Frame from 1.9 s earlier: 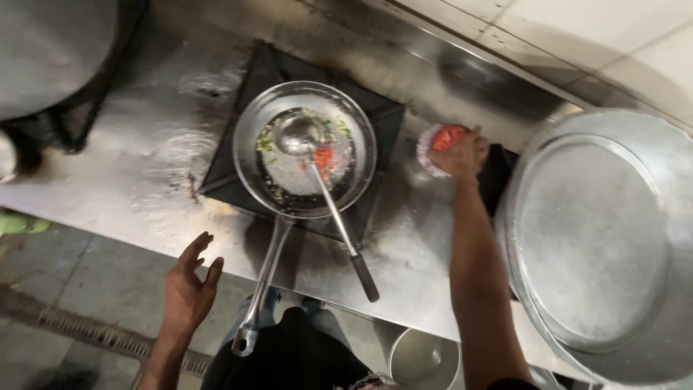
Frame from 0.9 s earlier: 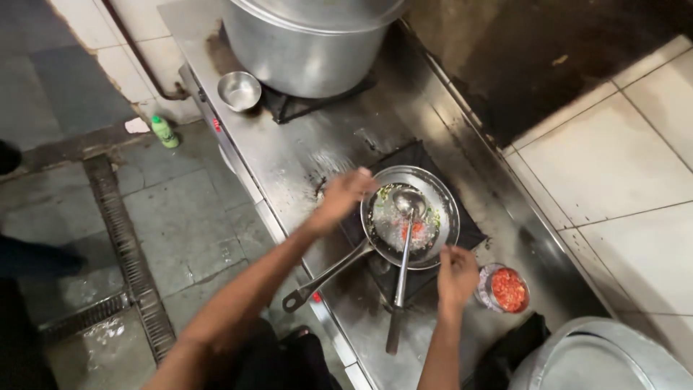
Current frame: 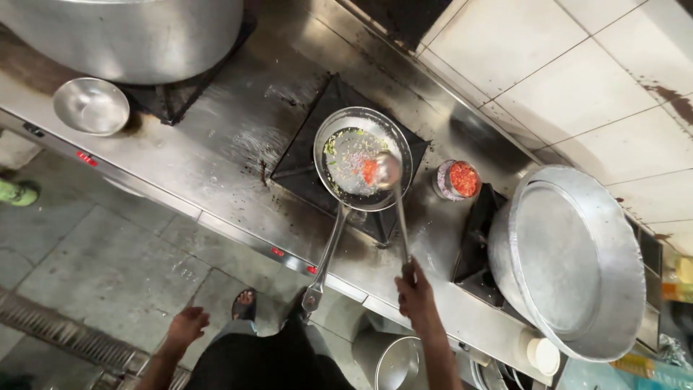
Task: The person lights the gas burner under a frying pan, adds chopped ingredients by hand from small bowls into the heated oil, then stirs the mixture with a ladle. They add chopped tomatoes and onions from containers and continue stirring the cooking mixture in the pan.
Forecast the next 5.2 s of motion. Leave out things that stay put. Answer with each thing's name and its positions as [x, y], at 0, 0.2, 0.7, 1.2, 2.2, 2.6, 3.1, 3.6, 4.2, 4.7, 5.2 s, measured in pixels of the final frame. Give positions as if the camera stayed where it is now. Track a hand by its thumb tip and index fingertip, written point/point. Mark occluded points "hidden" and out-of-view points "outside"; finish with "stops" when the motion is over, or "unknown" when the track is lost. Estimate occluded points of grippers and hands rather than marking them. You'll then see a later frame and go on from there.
steel ladle with black handle: [401, 222] [391, 208] [390, 227] [391, 193] [391, 220] [383, 224] [381, 204] [375, 195] [404, 208] [391, 230] [390, 222]
left hand: [209, 313]/[209, 309] [216, 315]/[215, 312] [207, 312]/[206, 309] [208, 313]/[207, 309] [204, 324]/[209, 321] [207, 316]/[207, 319] [207, 325]/[212, 325] [215, 323]/[221, 320] [213, 325]/[208, 339] [208, 328]/[208, 327] [207, 329]/[207, 327]
right hand: [395, 277]/[409, 254] [381, 269]/[397, 246] [382, 278]/[393, 254] [390, 236]/[403, 207] [378, 271]/[398, 244] [374, 267]/[388, 243] [413, 259]/[406, 226] [417, 253]/[399, 220] [402, 268]/[415, 236] [409, 295]/[415, 256] [409, 284]/[413, 245]

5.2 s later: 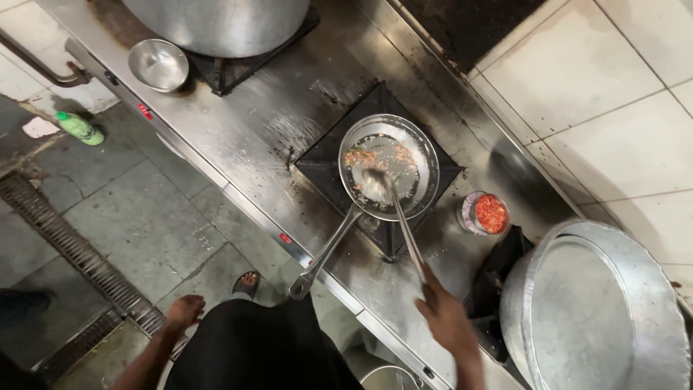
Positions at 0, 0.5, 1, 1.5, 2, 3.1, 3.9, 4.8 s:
steel ladle with black handle: [406, 232] [406, 233] [420, 195] [417, 200] [418, 209] [427, 215] [419, 223] [412, 203]
left hand: [208, 297]/[208, 295] [213, 296]/[213, 291] [216, 299]/[217, 297] [214, 334]/[223, 320] [228, 288]/[229, 283] [218, 295]/[222, 292] [220, 298]/[220, 294] [217, 315]/[220, 298]
right hand: [414, 296]/[425, 258] [407, 296]/[421, 259] [397, 240]/[420, 219] [439, 256]/[431, 226] [397, 269]/[419, 244] [418, 254]/[435, 227] [408, 274]/[425, 252] [422, 260]/[430, 229]

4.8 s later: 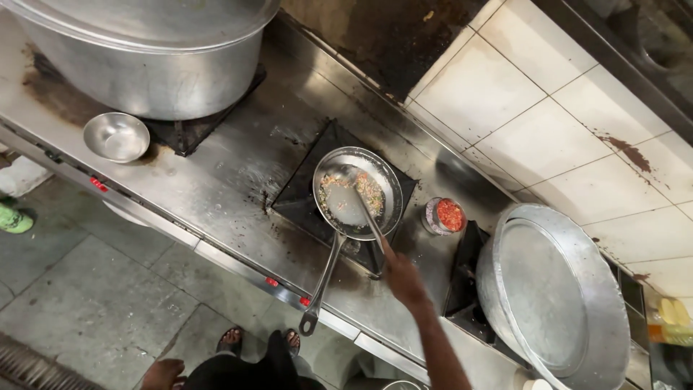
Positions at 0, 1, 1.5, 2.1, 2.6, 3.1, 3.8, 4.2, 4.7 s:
steel ladle with black handle: [368, 217] [392, 257] [383, 214] [392, 226] [374, 237] [388, 223] [382, 218] [350, 232] [351, 228]
left hand: [194, 377]/[194, 358] [193, 337]/[193, 330] [193, 361]/[192, 349] [198, 344]/[201, 341] [195, 343]/[199, 339] [188, 340]/[192, 336] [183, 339]/[183, 341] [187, 350]/[186, 349] [182, 347]/[181, 341]
right hand: [388, 267]/[389, 237] [401, 306]/[409, 276] [375, 252]/[389, 226] [391, 276]/[398, 245] [376, 293]/[389, 263] [393, 274]/[397, 244] [399, 275]/[398, 241] [373, 291]/[376, 259] [363, 285]/[369, 257]

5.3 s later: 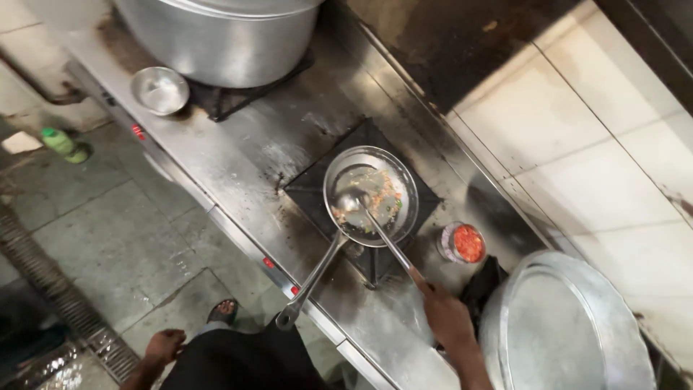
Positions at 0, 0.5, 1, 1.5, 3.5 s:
steel ladle with black handle: [390, 243] [393, 250] [387, 247] [380, 241] [405, 237]
steel frying pan with long handle: [370, 199] [370, 199] [371, 190] [376, 201] [456, 240]
left hand: [190, 329]/[193, 326] [249, 279]/[254, 275] [316, 280]/[313, 286] [317, 278]/[315, 284] [264, 270]/[271, 260]
right hand: [429, 301]/[417, 266] [391, 309]/[406, 284] [408, 315]/[413, 282] [388, 305]/[398, 277] [372, 273]/[387, 264]

